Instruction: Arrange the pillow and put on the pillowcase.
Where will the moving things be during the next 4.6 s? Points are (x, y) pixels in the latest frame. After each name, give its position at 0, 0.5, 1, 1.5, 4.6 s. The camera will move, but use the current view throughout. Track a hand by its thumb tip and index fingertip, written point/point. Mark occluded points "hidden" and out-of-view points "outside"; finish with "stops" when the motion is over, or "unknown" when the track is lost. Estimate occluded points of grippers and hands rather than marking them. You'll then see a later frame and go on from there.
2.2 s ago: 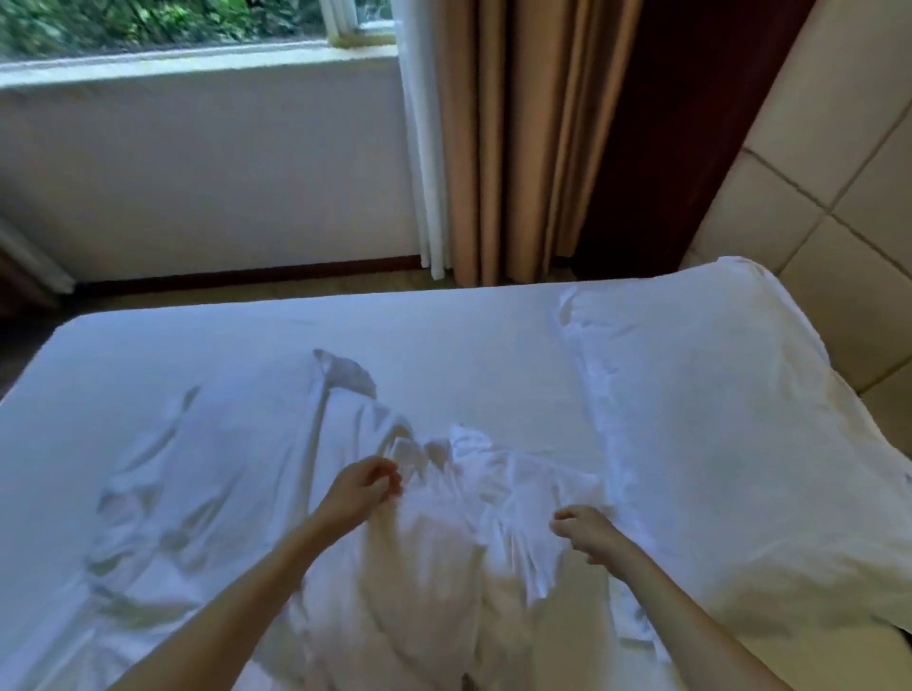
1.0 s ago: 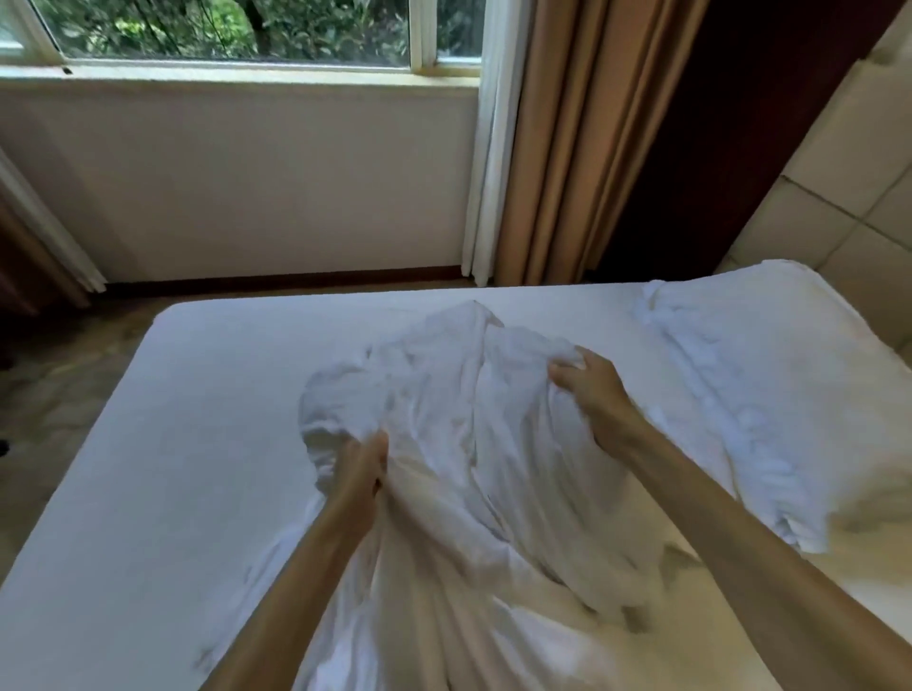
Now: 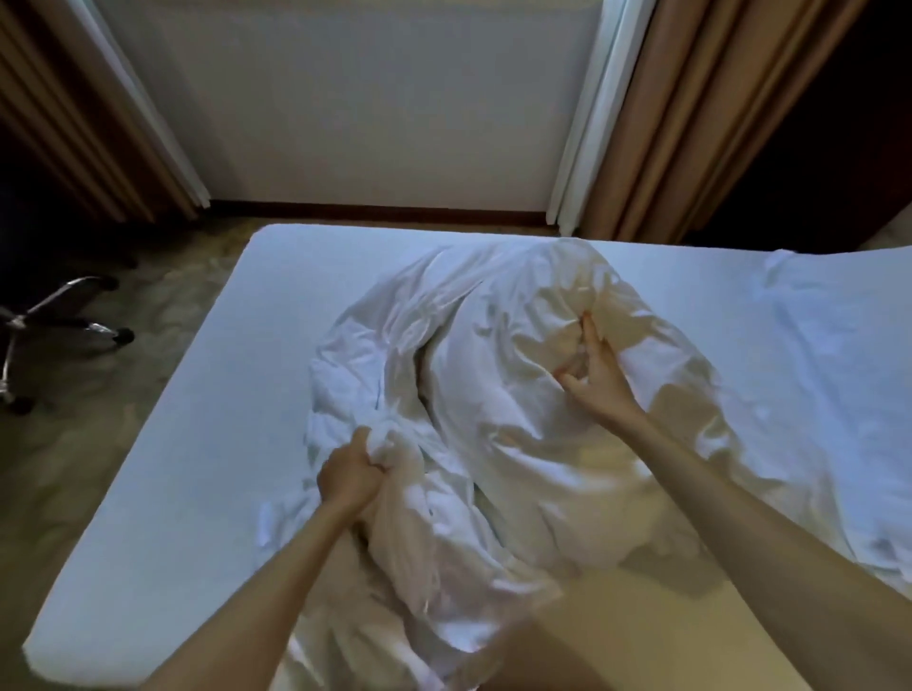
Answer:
white duvet in its cover: (484, 456) (540, 424) (595, 409) (616, 386) (459, 493)
left hand: (388, 444)/(374, 436) (540, 173)/(485, 150) (453, 490)/(445, 478) (512, 37)/(538, 8) (381, 635)/(374, 617)
right hand: (553, 368)/(585, 316) (570, 311)/(566, 304) (771, 39)/(763, 41) (884, 143)/(902, 122) (518, 392)/(529, 391)

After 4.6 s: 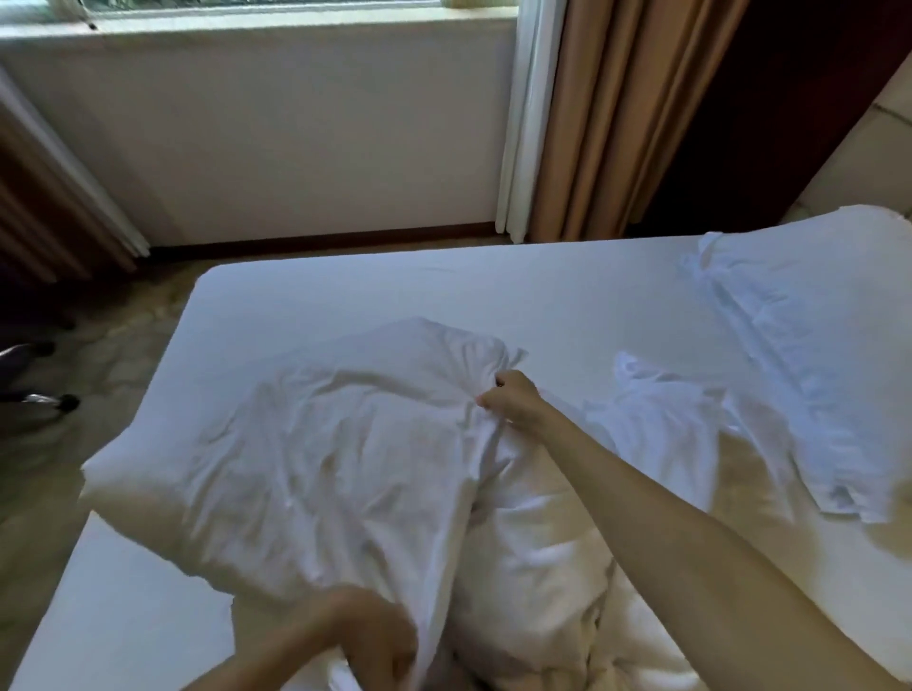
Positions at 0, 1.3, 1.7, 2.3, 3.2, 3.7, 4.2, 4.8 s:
white duvet in its cover: (435, 513) (433, 374) (489, 57) (497, 225) (367, 278) (464, 442) (426, 424) (342, 240)
right hand: (481, 403)/(491, 400) (522, 236)/(498, 221) outside (617, 185)/(603, 87) outside (540, 385)/(546, 369) (551, 363)/(561, 339) outside

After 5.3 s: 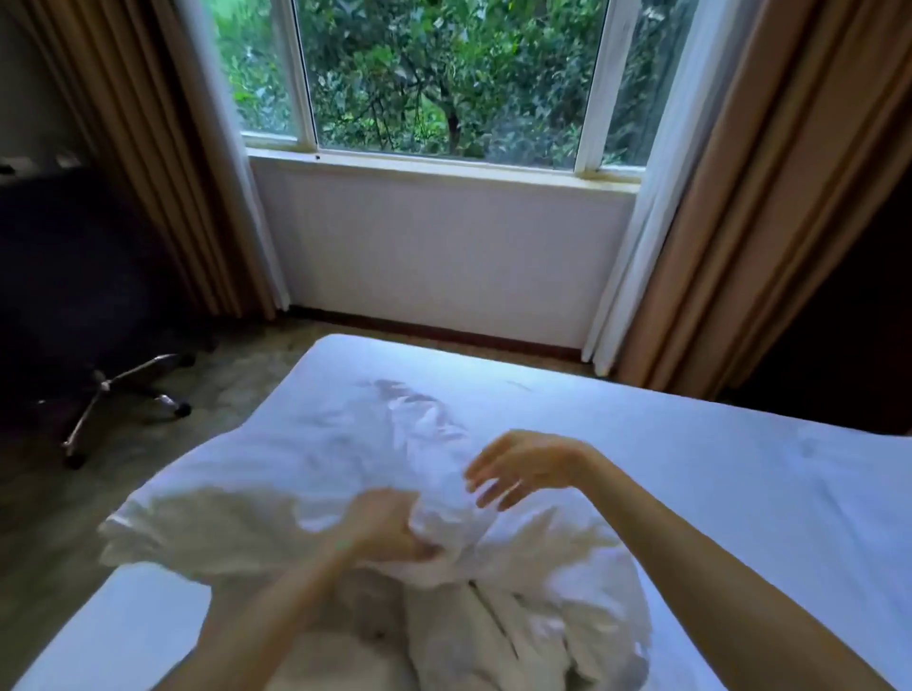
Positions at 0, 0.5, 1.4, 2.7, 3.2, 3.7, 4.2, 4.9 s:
white duvet in its cover: (413, 556) (414, 626) (470, 631) (844, 603) (599, 599) (670, 645) (634, 670) (781, 634)
left hand: (442, 535)/(422, 507) (432, 673)/outside (548, 652)/(506, 610) outside (727, 681)/(709, 628) outside/(648, 690) outside outside
right hand: (484, 488)/(471, 485) (488, 566)/(508, 559) outside outside (747, 594)/(768, 559) outside outside outside

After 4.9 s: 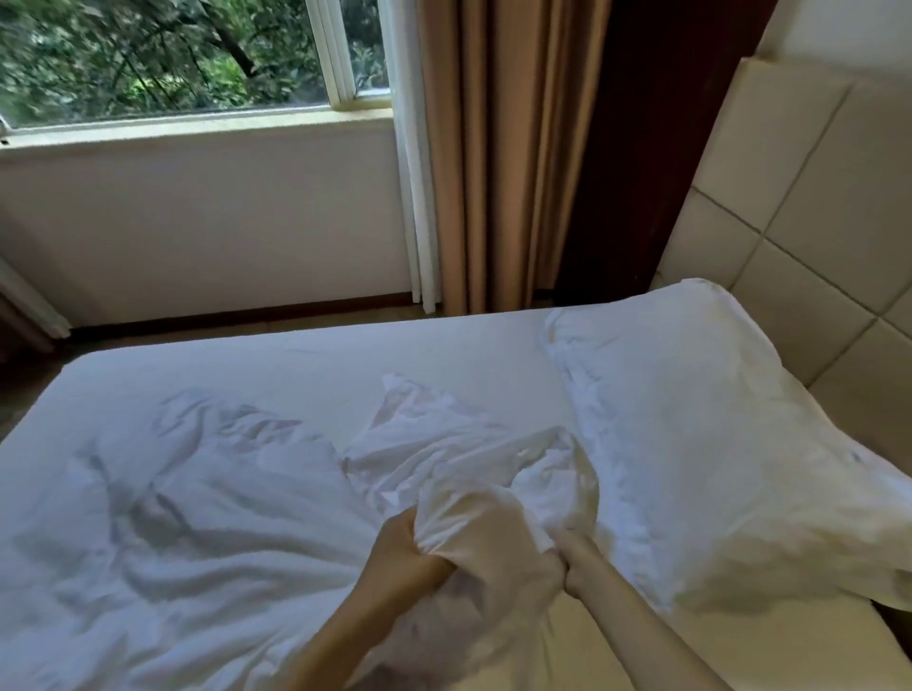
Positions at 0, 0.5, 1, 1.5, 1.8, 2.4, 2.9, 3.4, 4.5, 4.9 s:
white duvet in its cover: (335, 541) (587, 227) (616, 391) (616, 391) (520, 468) (618, 469) (571, 477) (576, 496) outside outside
left hand: (469, 542)/(461, 537) outside (725, 470)/(720, 450) (520, 539)/(509, 529) (565, 471)/(566, 480) (671, 370)/(683, 350) (539, 589)/(457, 572) (535, 583)/(539, 601) outside outside
right hand: (534, 530)/(537, 539) outside (824, 422)/(803, 445) (696, 545)/(694, 556) (658, 507)/(627, 543) outside (760, 556)/(759, 561) (726, 611)/(692, 626) outside outside

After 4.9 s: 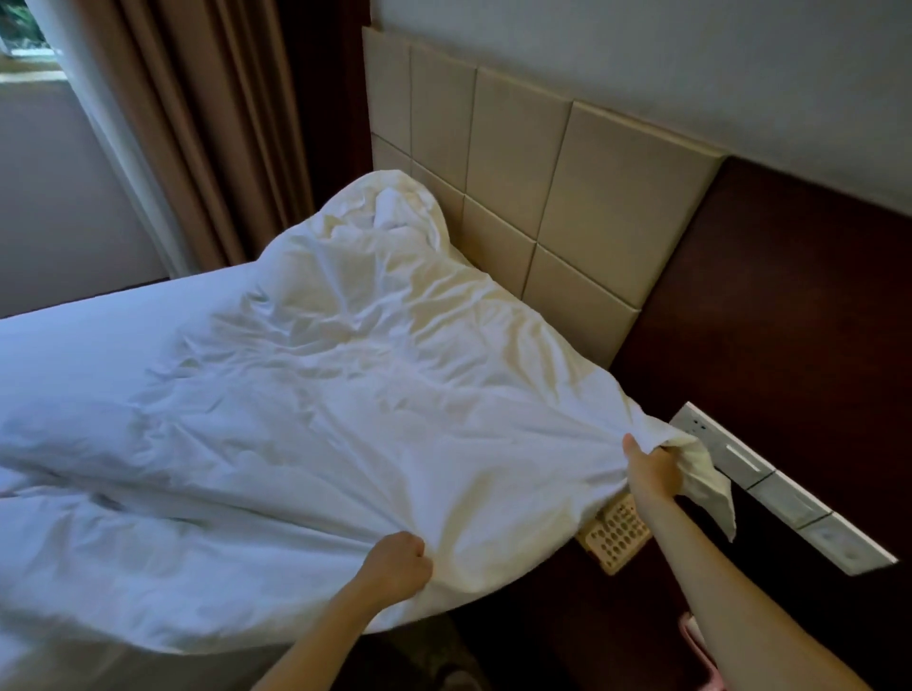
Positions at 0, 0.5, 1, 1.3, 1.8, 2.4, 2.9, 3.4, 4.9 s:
white duvet in its cover: (356, 427) (373, 428) (330, 442) (330, 442) (330, 442) (330, 442) (43, 439) outside outside
left hand: (417, 562)/(411, 572) (447, 542)/(445, 543) (370, 540)/(371, 536) (154, 679)/(160, 675) outside outside outside outside outside
right hand: (629, 432)/(636, 441) (594, 468)/(591, 475) (470, 480)/(469, 488) (323, 516)/(317, 522) (1, 624)/(6, 633) outside (33, 449)/(35, 449) outside/(5, 458) outside

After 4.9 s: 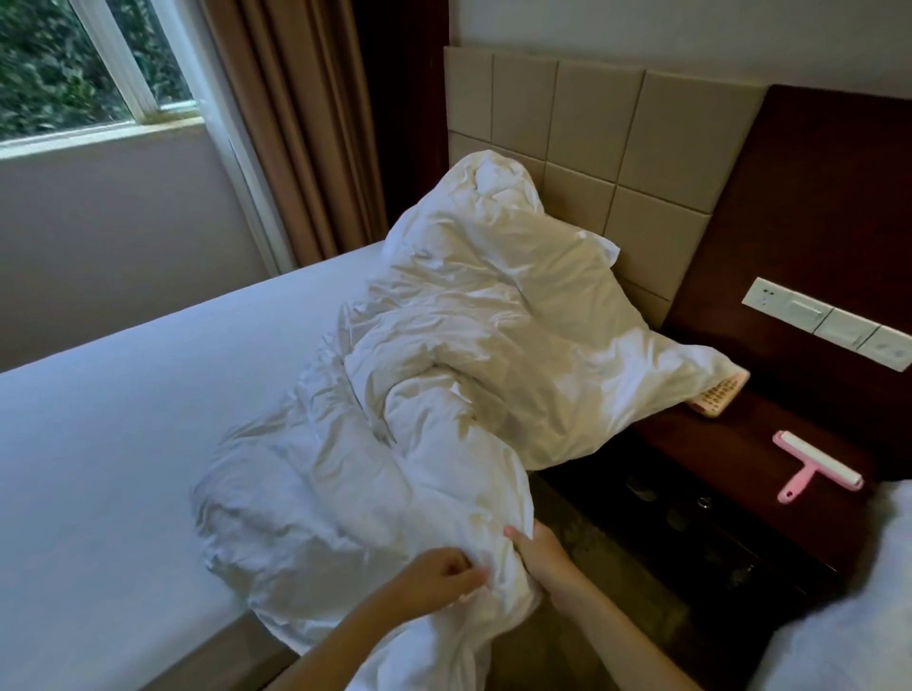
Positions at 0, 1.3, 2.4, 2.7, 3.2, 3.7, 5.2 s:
white duvet in its cover: (442, 392) (443, 398) (486, 347) (464, 342) (443, 292) (471, 290) (462, 263)
left hand: (493, 571)/(477, 584) (462, 526)/(479, 522) (422, 444)/(452, 453) (312, 350)/(332, 344) (341, 213)/(343, 222) (461, 306)/(435, 287) unknown
right hand: (504, 519)/(505, 508) (499, 461)/(501, 460) (604, 210)/(589, 202) (589, 250)/(586, 245) (544, 212)/(554, 207) (532, 290)/(532, 295) (468, 236)/(465, 238)

